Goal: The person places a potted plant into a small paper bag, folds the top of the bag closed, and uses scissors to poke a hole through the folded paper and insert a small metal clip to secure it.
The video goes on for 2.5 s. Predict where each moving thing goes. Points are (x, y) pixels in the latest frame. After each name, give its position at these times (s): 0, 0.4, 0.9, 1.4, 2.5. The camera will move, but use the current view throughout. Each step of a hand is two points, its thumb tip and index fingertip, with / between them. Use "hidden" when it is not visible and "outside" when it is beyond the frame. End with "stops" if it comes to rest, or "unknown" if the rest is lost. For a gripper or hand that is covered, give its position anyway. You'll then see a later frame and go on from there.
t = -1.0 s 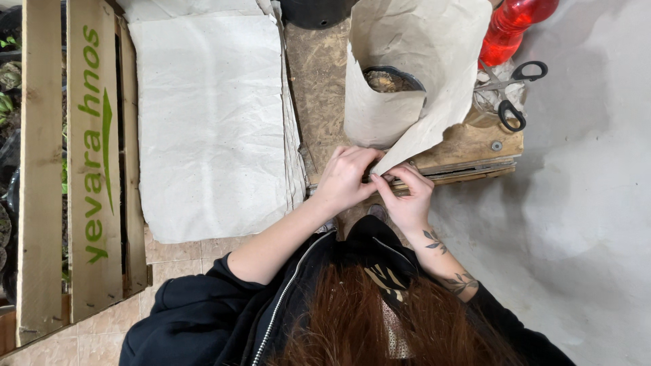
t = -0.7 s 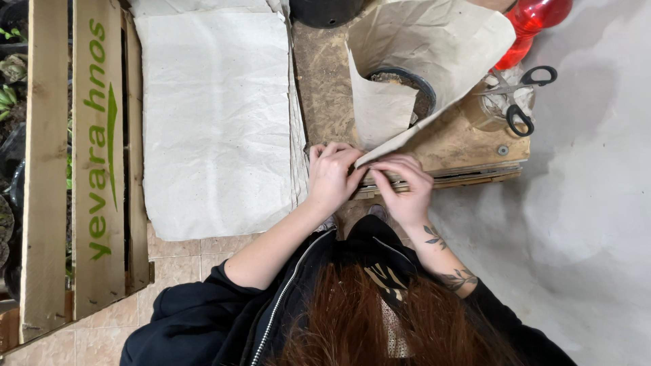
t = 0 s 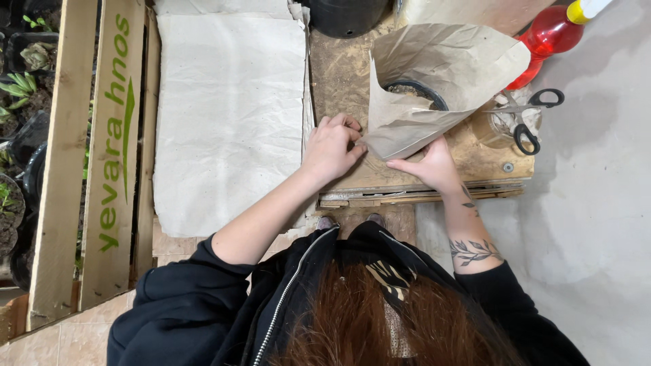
potted plant wrapped in paper: (422, 98) (425, 97) (418, 96) (413, 93) (439, 25)
left hand: (362, 147)/(359, 147) (366, 142)/(361, 134) (367, 152)/(366, 127) (408, 165)/(372, 114) (423, 95)/(415, 46)
right hand: (394, 166)/(419, 116) (399, 166)/(409, 116) (389, 166)/(404, 120) (403, 166)/(417, 137) (423, 99)/(461, 59)

